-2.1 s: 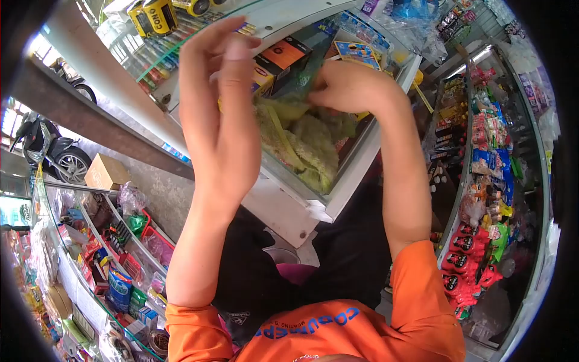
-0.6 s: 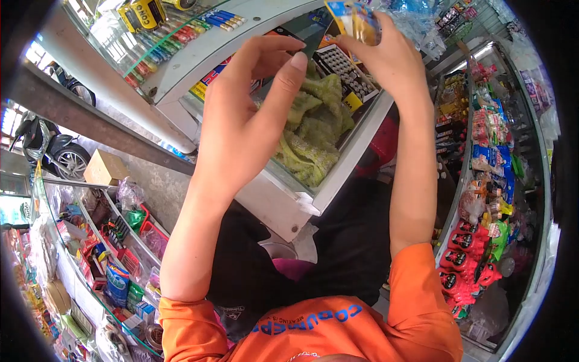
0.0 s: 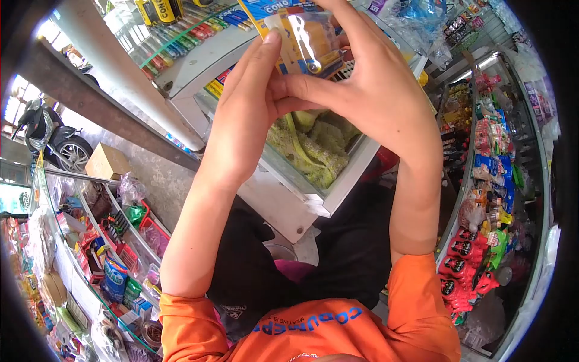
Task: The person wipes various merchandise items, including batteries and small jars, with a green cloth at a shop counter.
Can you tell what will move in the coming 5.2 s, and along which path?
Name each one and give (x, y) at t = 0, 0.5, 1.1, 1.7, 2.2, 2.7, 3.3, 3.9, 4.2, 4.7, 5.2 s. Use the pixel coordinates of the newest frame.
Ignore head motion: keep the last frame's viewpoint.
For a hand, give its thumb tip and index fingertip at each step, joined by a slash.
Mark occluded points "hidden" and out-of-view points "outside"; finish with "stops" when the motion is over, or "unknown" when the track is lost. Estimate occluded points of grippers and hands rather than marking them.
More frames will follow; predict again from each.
blue and yellow battery blister pack: (299, 32) outside outside outside outside outside outside hidden outside outside outside
yellow and blue AA battery: (326, 69) (309, 60) (306, 65) (299, 69) (306, 77) (304, 75) (336, 62) (340, 70) (343, 77) (325, 84) (324, 93)
left hand: (273, 37)/(306, 38) (251, 29)/(292, 33) (236, 20)/(285, 20) (230, 20)/(279, 18) (242, 21)/(292, 36) (256, 25)/(250, 18) (299, 44)/(295, 32) (315, 60)/(307, 29) (321, 64)/(324, 46) (332, 97)/(314, 63) (327, 109)/(295, 81)
right hand: (267, 81)/outside (272, 76)/outside (298, 87)/outside (290, 86)/outside (307, 90)/(343, 12) (311, 89)/(346, 20) (329, 71)/(377, 21) (325, 81)/(392, 23) (329, 86)/(397, 32) (324, 95)/(386, 40) (321, 108)/(376, 44)

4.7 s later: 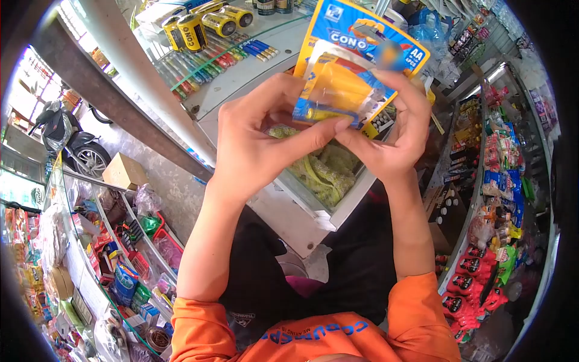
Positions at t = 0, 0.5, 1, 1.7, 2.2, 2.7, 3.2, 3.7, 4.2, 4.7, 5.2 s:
blue and yellow battery blister pack: (355, 69) (350, 71) (330, 83) (331, 78) (349, 73) (338, 84) (332, 86) (332, 88) (321, 109) (341, 88) (330, 135)
yellow and blue AA battery: (329, 115) (329, 122) (316, 128) (316, 125) (345, 106) (336, 105) (324, 109) (335, 114) (334, 129) (323, 113) hidden
left hand: (335, 126)/(320, 97) (332, 136)/(305, 112) (320, 137)/(294, 115) (323, 133)/(299, 110) (331, 134)/(321, 99) (330, 125)/(324, 113) (281, 85)/(309, 85) (296, 104)/(316, 95) (302, 123)/(312, 116) (286, 88)/(317, 88) (243, 88)/(272, 84)
right hand: (330, 124)/(379, 75) (327, 134)/(371, 79) (323, 131)/(343, 83) (322, 130)/(350, 73) (338, 126)/(370, 53) (335, 126)/(363, 59) (322, 129)/(351, 62) (327, 126)/(351, 64) (332, 141)/(338, 78) (321, 126)/(361, 41) (356, 175)/(349, 97)

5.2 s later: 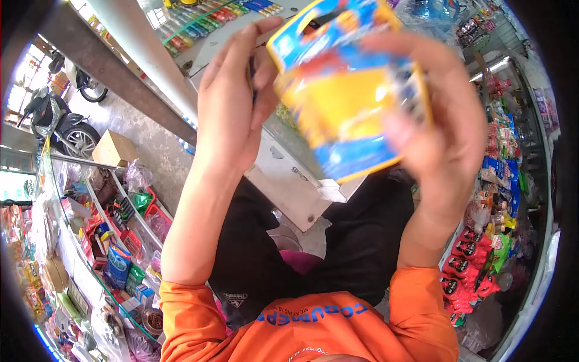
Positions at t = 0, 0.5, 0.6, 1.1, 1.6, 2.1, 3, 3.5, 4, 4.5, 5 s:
green cleaning cloth: (340, 131) (340, 131) (340, 131) (340, 131) (319, 112) (364, 84) (339, 77) (331, 81) (316, 90) (323, 99) (353, 82)
blue and yellow battery blister pack: (348, 91) (271, 167) (267, 171) (279, 179) stops
yellow and blue AA battery: hidden hidden hidden hidden hidden (303, 34) (273, 46) (292, 59) (290, 55) (289, 52) (288, 48)
left hand: (247, 35)/(280, 34) (204, 25)/(247, 39) (207, 27)/(248, 41) (224, 29)/(249, 34) (263, 25)/(279, 39) (308, 27)/(320, 25) (281, 57)/(277, 41) (302, 72)/(293, 65) (293, 78)/(286, 79) (297, 71)/(302, 69) (260, 41)/(261, 41)
right hand: (393, 133)/(384, 43) (279, 229)/(270, 215) (268, 225)/(268, 215) (298, 161)/(286, 138) (335, 138)/(340, 108) (409, 47)/(404, 43) (397, 62)/(368, 20) (332, 91)/(334, 60) (331, 97)/(328, 68) (328, 108)/(325, 91) (377, 62)/(374, 62)

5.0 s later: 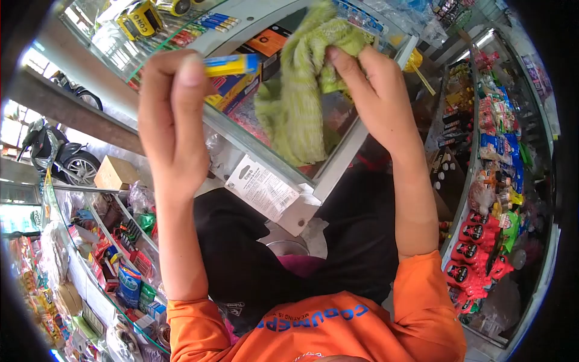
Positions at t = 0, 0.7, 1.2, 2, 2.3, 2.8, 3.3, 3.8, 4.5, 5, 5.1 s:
green cleaning cloth: (308, 81) (330, 81) (291, 99) (306, 105) (313, 102) (313, 100) (316, 98) (308, 119) stops
yellow and blue AA battery: (226, 65) (210, 58) hidden hidden hidden (270, 88) (274, 76) (279, 58) (296, 77) (265, 73) (262, 72)
left hand: (196, 67)/(202, 65) (203, 39)/(214, 33) (236, 57)/(230, 36) (254, 66)/(261, 90) (265, 73)/(261, 91) (273, 76)/(265, 91) (279, 85)/(266, 80) (265, 75)/(251, 60) (304, 103)/(294, 102) (246, 52)/(272, 65) (234, 49)/(271, 62)
right hand: (331, 55)/(333, 56) (350, 48)/(348, 5) (271, 106)/(269, 45) (289, 100)/(292, 66) (298, 88)/(307, 65) (302, 83)/(315, 59) (315, 65)/(312, 50) (327, 73)/(323, 34) (305, 72)/(295, 48) (289, 87)/(282, 58) (291, 84)/(285, 60)

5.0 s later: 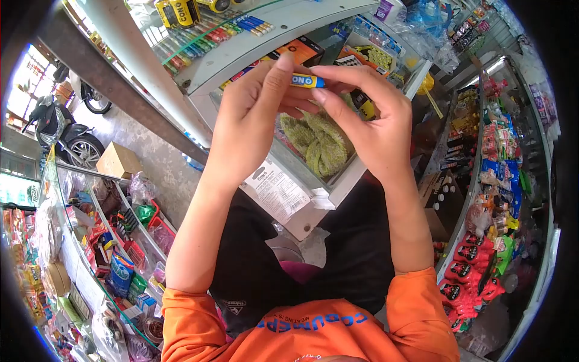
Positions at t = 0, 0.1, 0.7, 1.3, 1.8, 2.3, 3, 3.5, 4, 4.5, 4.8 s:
green cleaning cloth: (318, 136) (318, 136) (318, 136) (318, 136) (318, 136) (318, 136) (318, 136) (318, 136) (318, 136) (318, 136) (321, 121)
yellow and blue AA battery: (301, 81) (298, 79) (290, 16) stops
small silver-grey wrapped batteries: hidden hidden hidden hidden hidden hidden hidden hidden (345, 79) (314, 64) (301, 57)
left hand: (291, 58)/(307, 75) (280, 54)/(306, 71) (328, 97)/(318, 80) (320, 106)/(321, 90) (329, 98)/(329, 95) (342, 98)/(342, 95) (332, 90)/(333, 89) (330, 90)/(330, 89) (337, 94)/(333, 69) (319, 77)/(306, 58) (304, 67)/(297, 48)
right hand: (322, 96)/(320, 70) (324, 94)/(322, 72) (305, 16)/(302, 10) (361, 5)/(355, 3) (376, 70)/(376, 64) (385, 85)/(387, 79) (372, 86)/(375, 80) (370, 89)/(371, 85) (360, 76)/(360, 70) (340, 77)/(338, 72) (335, 100)/(348, 94)

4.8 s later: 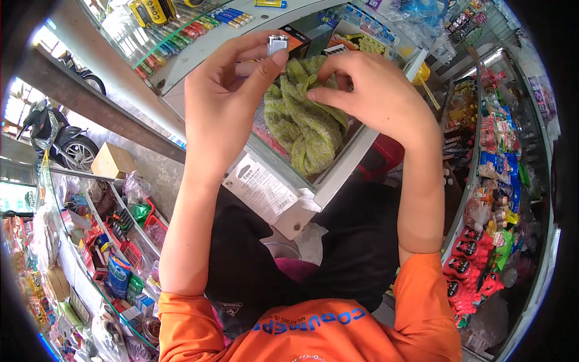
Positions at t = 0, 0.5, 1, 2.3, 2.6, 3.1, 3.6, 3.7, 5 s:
green cleaning cloth: (305, 116) (301, 120) (298, 111) (273, 99) (277, 90) (275, 95) (278, 91) (275, 92) (291, 126)
small silver-grey wrapped batteries: (278, 47) (275, 49) (280, 47) (258, 41) (260, 34) (257, 32) (253, 30) (249, 34) (260, 52)
left hand: (281, 57)/(274, 37) (268, 49)/(262, 39) (275, 53)/(273, 40) (240, 34)/(242, 19) (242, 34)/(241, 18) (234, 34)/(253, 22) (232, 38)/(246, 30) (229, 39)/(243, 30) (231, 36)/(258, 26)
right hand: (320, 93)/(335, 85) (304, 93)/(311, 80) (306, 66)/(300, 29) (268, 114)/(269, 24) (273, 115)/(272, 31) (258, 125)/(263, 26) (259, 137)/(266, 30) (258, 142)/(260, 37) (281, 84)/(274, 64)

